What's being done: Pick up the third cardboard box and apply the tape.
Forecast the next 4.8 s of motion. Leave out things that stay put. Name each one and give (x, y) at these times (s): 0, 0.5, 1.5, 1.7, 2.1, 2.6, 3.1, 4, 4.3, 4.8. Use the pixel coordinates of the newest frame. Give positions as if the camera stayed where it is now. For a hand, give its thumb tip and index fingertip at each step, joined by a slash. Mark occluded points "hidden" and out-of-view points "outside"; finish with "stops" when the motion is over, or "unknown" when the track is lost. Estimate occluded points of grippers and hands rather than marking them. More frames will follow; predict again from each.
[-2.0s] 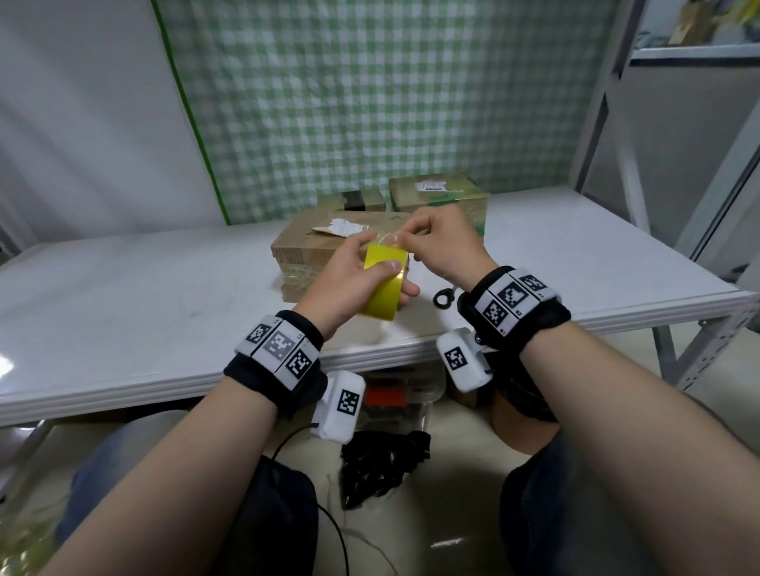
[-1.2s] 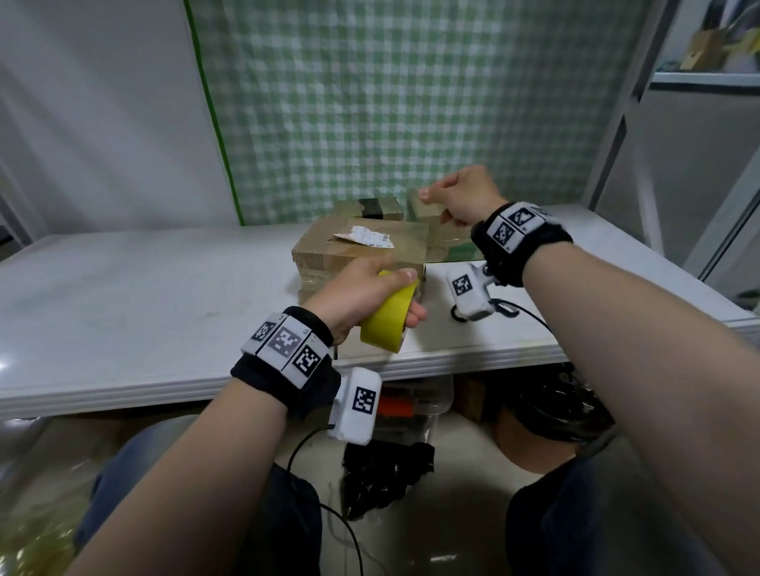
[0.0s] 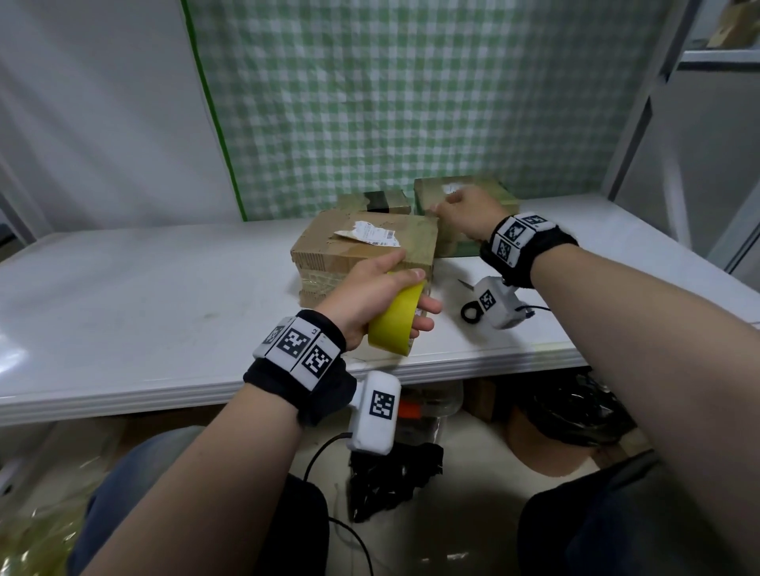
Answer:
yellow tape roll: (397, 316) (399, 308) (391, 316) (391, 316) (425, 244) (419, 189) (423, 194) (440, 265) (437, 272) (427, 246)
brown cardboard box with torn white label: (360, 253) (360, 253) (360, 253) (361, 264) (369, 237) (374, 271) (378, 270) (380, 272) (381, 272) (374, 266)
left hand: (419, 274)/(396, 251) (418, 269)/(408, 252) (383, 273)/(348, 241) (324, 277)/(302, 271) (332, 248)/(332, 226) (347, 229)/(340, 220) (381, 234)/(376, 231) (385, 236)/(377, 233) (375, 242)/(374, 220) (324, 243)/(303, 240)
right hand: (430, 202)/(444, 211) (393, 253)/(408, 216) (419, 221)/(437, 227) (417, 241)/(418, 271) (463, 182)/(432, 215) (432, 187)/(428, 198) (427, 164)/(412, 203) (432, 234)/(432, 245) (435, 244)/(439, 258) (451, 198)/(421, 229)

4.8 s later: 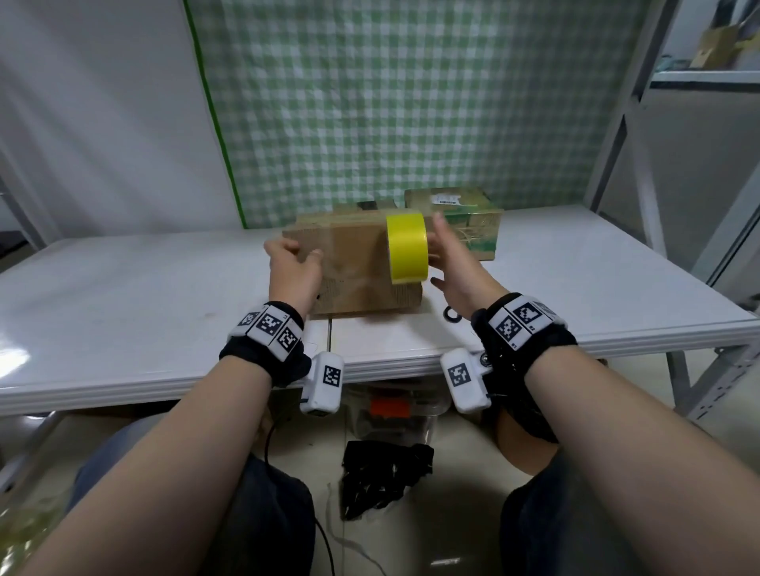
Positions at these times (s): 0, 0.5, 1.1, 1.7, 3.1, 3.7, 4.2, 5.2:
yellow tape roll: (407, 248) (427, 205) (422, 210) (420, 211) (416, 294) (407, 268) (418, 194) (405, 207)
brown cardboard box with torn white label: (356, 264) (382, 277) (381, 283) (383, 284) (370, 269) (362, 262) (374, 262) (368, 275)
left hand: (316, 247)/(297, 244) (319, 238)/(332, 235) (326, 262)/(327, 248) (402, 277)/(392, 256) (369, 264)/(375, 233) (325, 278)/(316, 257) (334, 237)/(324, 217) (380, 247)/(368, 237)
right hand: (427, 205)/(404, 234) (426, 220)/(427, 223) (424, 225)/(424, 223) (423, 219)/(415, 231) (405, 275)/(414, 286) (411, 230)/(412, 246) (426, 208)/(420, 217) (419, 185)/(408, 215)

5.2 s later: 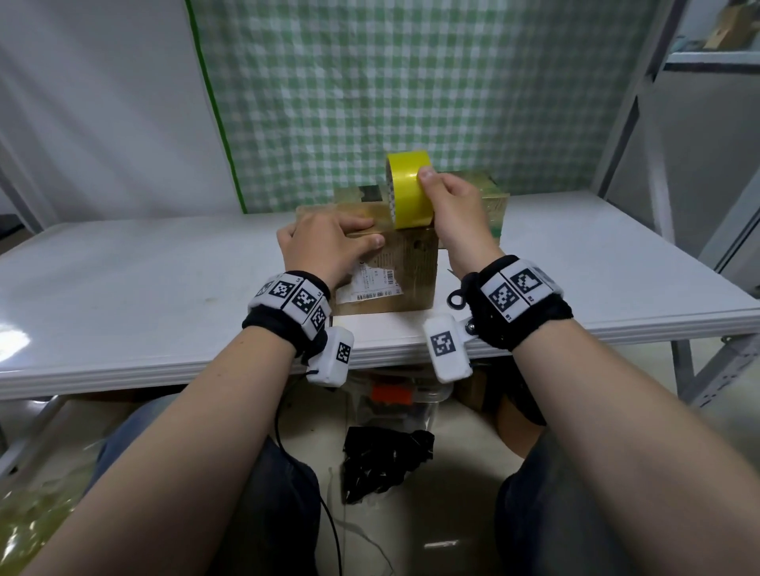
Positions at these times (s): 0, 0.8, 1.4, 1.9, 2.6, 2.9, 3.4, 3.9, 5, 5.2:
yellow tape roll: (410, 189) (418, 204) (417, 260) (417, 251) (417, 196) (410, 196) (411, 212) (416, 229) (409, 281) (410, 282)
brown cardboard box with torn white label: (370, 260) (374, 255) (373, 254) (369, 246) (376, 273) (377, 279) (372, 263) (365, 259) (363, 255) (355, 250)
left hand: (384, 231)/(371, 221) (382, 229)/(371, 216) (381, 229)/(373, 215) (328, 243)/(306, 246) (357, 225)/(339, 222) (392, 269)/(383, 244) (386, 254)/(378, 233) (377, 249)/(375, 233) (362, 232)/(367, 227) (389, 244)/(385, 262)
right hand: (424, 165)/(413, 197) (415, 165)/(447, 211) (413, 220)/(424, 253) (416, 205)/(417, 232) (428, 202)/(422, 206) (409, 211)/(403, 220) (415, 194)/(421, 232) (415, 182)/(446, 218) (416, 216)/(399, 235) (412, 221)/(404, 235)

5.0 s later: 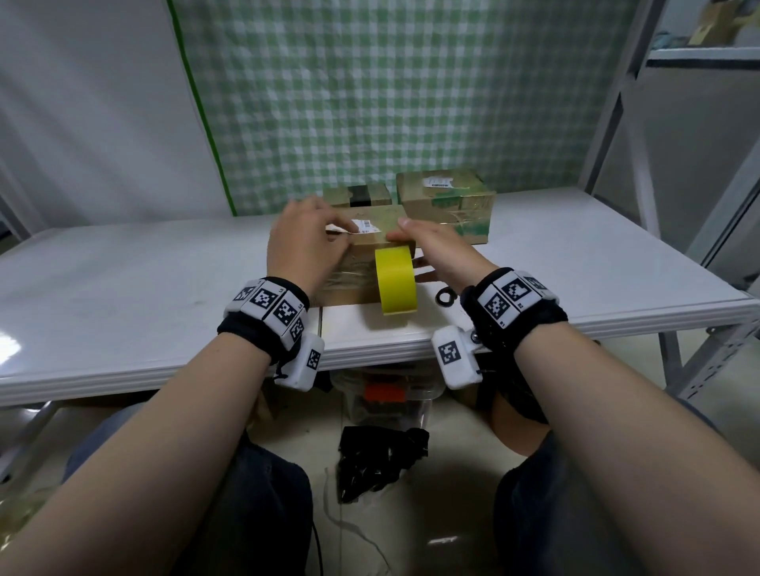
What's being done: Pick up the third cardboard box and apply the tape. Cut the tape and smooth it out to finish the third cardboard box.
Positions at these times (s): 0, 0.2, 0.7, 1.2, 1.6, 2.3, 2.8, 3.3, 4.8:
yellow tape roll: (395, 280) (396, 281) (380, 289) (382, 326) (387, 319) (389, 318) (389, 320) (388, 322) (353, 328)
black-handled scissors: (448, 295) (448, 295) (448, 295) (448, 295) (448, 295) (461, 284) (453, 246) (455, 289) (433, 310)
left hand: (347, 232)/(353, 227) (375, 244)/(371, 262) (382, 246)/(383, 268) (394, 278)/(394, 296) (392, 276)/(395, 285) (392, 277)/(396, 288) (393, 278)/(398, 288) (395, 278)/(398, 289) (375, 286)/(366, 296)
right hand: (400, 215)/(384, 234) (397, 221)/(389, 234) (388, 240)/(382, 236) (391, 242)/(382, 237) (397, 240)/(391, 226) (447, 303)/(476, 295) (449, 261)/(449, 266) (455, 306)/(460, 307) (443, 334)/(446, 306)

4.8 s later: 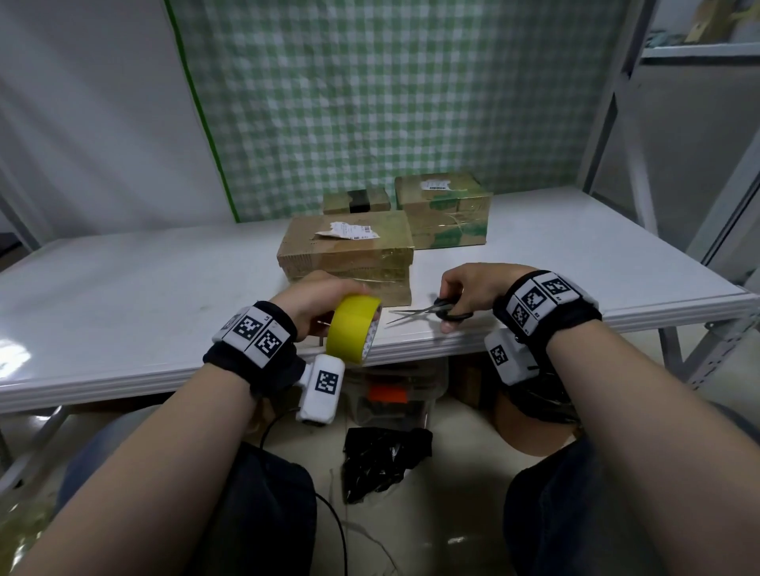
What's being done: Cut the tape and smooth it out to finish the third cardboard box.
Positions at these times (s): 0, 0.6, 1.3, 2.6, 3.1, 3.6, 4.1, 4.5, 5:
yellow tape roll: (354, 329) (369, 291) (389, 279) (265, 280) (227, 278) stops
brown cardboard box with torn white label: (347, 257) (347, 257) (347, 257) (339, 253) (343, 253) (358, 287) stops
black-handled scissors: (431, 310) (473, 277) (447, 287) stops
left hand: (374, 287)/(366, 297) (371, 258)/(377, 254) (394, 255)/(394, 234) (270, 272)/(266, 260) (288, 245)/(272, 230) (328, 248)/(296, 251) (345, 248)/(298, 251) (342, 249)/(297, 250) (319, 249)/(288, 251)
right hand: (443, 333)/(445, 307) (464, 292)/(494, 287) (398, 248)/(407, 249) (389, 226)/(382, 240) (396, 226)/(387, 238) (385, 243)/(394, 246) (374, 253)/(395, 238) (393, 224)/(408, 250) (414, 220)/(418, 249)

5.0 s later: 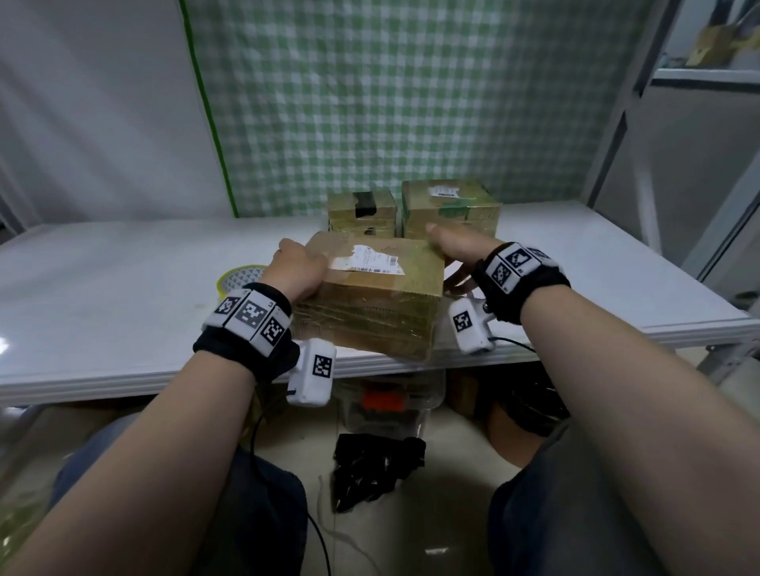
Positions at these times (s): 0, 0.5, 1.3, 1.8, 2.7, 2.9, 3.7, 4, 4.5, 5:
brown cardboard box with torn white label: (369, 295) (372, 263) (372, 293) (373, 292) (367, 262) (364, 264) (365, 305) (370, 303) stops
left hand: (326, 252)/(292, 252) (299, 185)/(306, 209) (344, 240)/(313, 239) (345, 240)/(315, 239) (312, 202)/(304, 212) (301, 185)/(290, 211) (347, 259)/(308, 256) (349, 256)/(313, 247) (348, 256)/(320, 249) (340, 253)/(313, 250)
right hand: (426, 228)/(428, 258) (435, 190)/(429, 226) (388, 239)/(404, 230) (407, 220)/(418, 237) (418, 199)/(421, 220) (410, 201)/(425, 227) (377, 259)/(409, 246) (376, 246)/(413, 257) (398, 235)/(432, 243) (400, 218)/(414, 246)

